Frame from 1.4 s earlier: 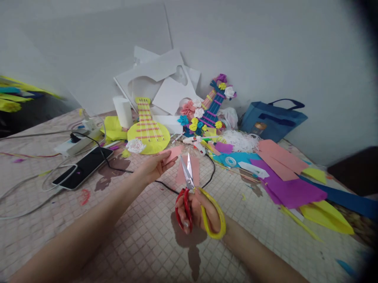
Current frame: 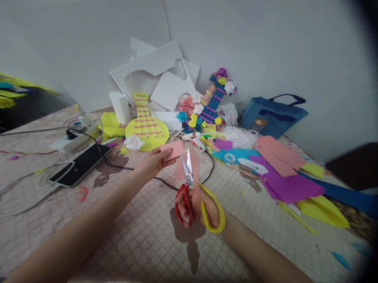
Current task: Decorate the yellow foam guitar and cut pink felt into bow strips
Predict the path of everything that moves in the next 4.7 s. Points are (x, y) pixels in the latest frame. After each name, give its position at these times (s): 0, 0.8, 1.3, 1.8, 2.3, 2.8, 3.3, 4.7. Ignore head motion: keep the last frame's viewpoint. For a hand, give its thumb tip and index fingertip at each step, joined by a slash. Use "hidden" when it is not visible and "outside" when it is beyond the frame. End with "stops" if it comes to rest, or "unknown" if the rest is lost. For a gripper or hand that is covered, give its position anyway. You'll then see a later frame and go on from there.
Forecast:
scissors with red and yellow handles: (191, 184) (194, 183) (194, 182) (193, 180) (195, 180) (195, 179) (198, 178) (200, 176)
small pink felt piece: (172, 150) (178, 152) (177, 151) (177, 150) (179, 152) (180, 152) (183, 155) (186, 159)
left hand: (173, 151)/(172, 150) (178, 155)/(180, 151) (179, 156)/(180, 151) (177, 154)/(179, 151) (180, 158)/(181, 154) (179, 157)/(181, 154) (183, 163)/(186, 158) (185, 167)/(187, 164)
right hand: (196, 182)/(180, 202) (199, 183)/(180, 200) (199, 182)/(185, 201) (197, 182)/(187, 200) (202, 180)/(185, 200) (200, 180)/(189, 200) (205, 177)/(188, 197) (208, 176)/(191, 194)

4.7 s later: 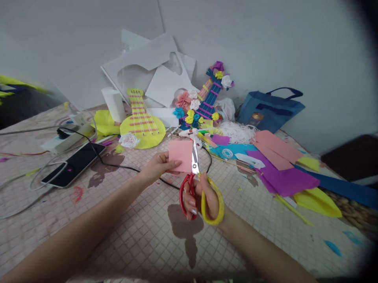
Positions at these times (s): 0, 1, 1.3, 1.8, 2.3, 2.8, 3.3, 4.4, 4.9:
scissors with red and yellow handles: (196, 172) (232, 160) (232, 159) (235, 163) stops
small pink felt piece: (181, 156) (163, 155) stops
small pink felt piece: (182, 167) (182, 167) (182, 167) (186, 163) (187, 160) (185, 169) (192, 169) (189, 166) (186, 179)
left hand: (182, 163)/(184, 161) (163, 153)/(159, 156) (160, 153)/(160, 147) (173, 169)/(180, 168) (173, 173)/(182, 160) (185, 170)/(187, 170) (186, 169)/(188, 160) (180, 162)/(179, 161) (183, 163)/(181, 161)
right hand: (204, 172)/(188, 190) (230, 167)/(236, 166) (237, 168)/(241, 168) (198, 178)/(191, 174) (195, 167)/(193, 169) (202, 157)/(186, 172) (195, 167)/(192, 167) (197, 168)/(198, 165) (198, 170)/(196, 169)

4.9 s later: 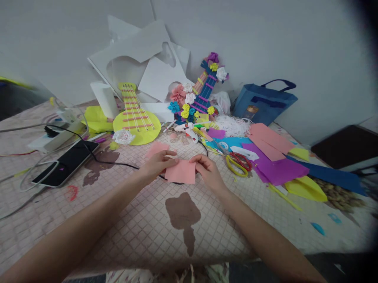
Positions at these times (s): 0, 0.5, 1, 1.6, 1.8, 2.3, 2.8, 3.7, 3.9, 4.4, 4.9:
small pink felt piece: (181, 171) (182, 173) (182, 175) (181, 179) (182, 179) (182, 178) (180, 167) stops
left hand: (179, 157)/(177, 155) (181, 164)/(178, 161) (178, 156)/(173, 161) (176, 152)/(171, 161) (176, 154)/(174, 161) (183, 169)/(180, 170) (181, 160)/(179, 162) stops
right hand: (194, 164)/(192, 163) (189, 166)/(191, 169) (187, 168)/(190, 171) (187, 170)/(189, 173) (188, 169)/(190, 172) (189, 166)/(190, 171) (184, 169)/(184, 167) (188, 166)/(193, 170) (189, 165)/(194, 169) (190, 164)/(194, 168) (192, 162)/(195, 168)

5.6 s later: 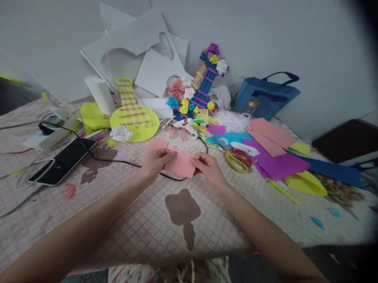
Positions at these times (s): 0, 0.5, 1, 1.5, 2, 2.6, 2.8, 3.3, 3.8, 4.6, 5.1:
small pink felt piece: (181, 163) (181, 163) (181, 167) (185, 177) (187, 171) (188, 167) (188, 166) (189, 165) (190, 163) (185, 166) (184, 170)
left hand: (177, 152)/(175, 158) (178, 153)/(175, 158) (180, 156)/(176, 161) (185, 165)/(180, 170) (183, 156)/(182, 165) (182, 156)/(181, 166) (185, 162)/(180, 166) (189, 170)/(185, 174) (189, 170)/(189, 176) (179, 155)/(178, 158) (180, 154)/(178, 161)
right hand: (191, 158)/(194, 164) (191, 159)/(193, 164) (190, 161)/(189, 162) (185, 168)/(189, 173) (190, 158)/(195, 166) (193, 156)/(197, 164) (194, 155)/(198, 164) (196, 154)/(199, 162) (198, 152)/(200, 161) (199, 152)/(195, 163) (191, 158)/(193, 163)

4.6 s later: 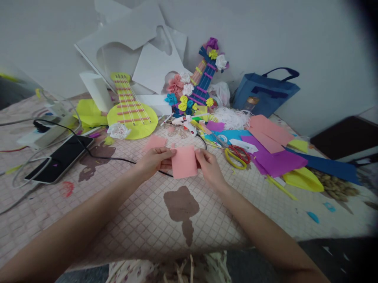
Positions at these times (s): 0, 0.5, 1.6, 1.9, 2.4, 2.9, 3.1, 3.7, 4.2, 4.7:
small pink felt piece: (184, 163) (183, 167) (184, 167) (184, 159) (184, 168) (181, 168) (181, 171) (183, 163) (176, 150) (177, 153)
left hand: (178, 152)/(177, 156) (178, 151)/(177, 158) (181, 175)/(180, 173) (179, 159)/(175, 162) (180, 159)/(177, 163) (178, 157)/(173, 164) (179, 157)/(170, 164) (179, 159)/(174, 162) (175, 152)/(175, 151) (176, 152)/(176, 151)
right hand: (198, 149)/(194, 160) (190, 155)/(192, 161) (190, 157)/(191, 162) (189, 159)/(193, 161) (191, 156)/(193, 160) (189, 157)/(190, 161) (186, 161)/(189, 165) (187, 159)/(190, 161) (214, 147)/(218, 146) (231, 157)/(239, 155)

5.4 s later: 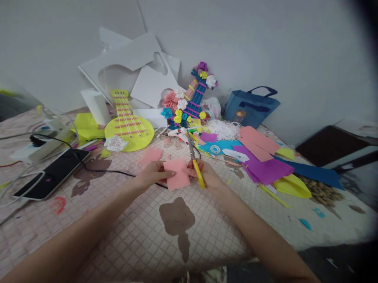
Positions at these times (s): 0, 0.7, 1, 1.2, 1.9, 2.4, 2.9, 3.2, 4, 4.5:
scissors with red and yellow handles: (195, 161) (185, 167) (177, 175) stops
small pink felt piece: (177, 174) (158, 149) (155, 147) (155, 146) (158, 147) (158, 147) (157, 147) (157, 147) (159, 149) (160, 150)
left hand: (178, 175)/(177, 173) (155, 148)/(154, 146) (151, 146)/(151, 144) (150, 146)/(150, 143) (155, 148)/(155, 146) (155, 149)/(156, 147) (155, 148)/(155, 146) (154, 148)/(154, 147) (156, 150)/(157, 148) (156, 150)/(158, 149)
right hand: (186, 173)/(191, 167) (192, 168)/(175, 184) (188, 172)/(172, 197) (187, 172)/(171, 199) (188, 173)/(170, 200) (188, 172)/(173, 199) (188, 172)/(178, 198) (188, 171)/(180, 198) (189, 172)/(175, 201) (189, 171)/(178, 198)

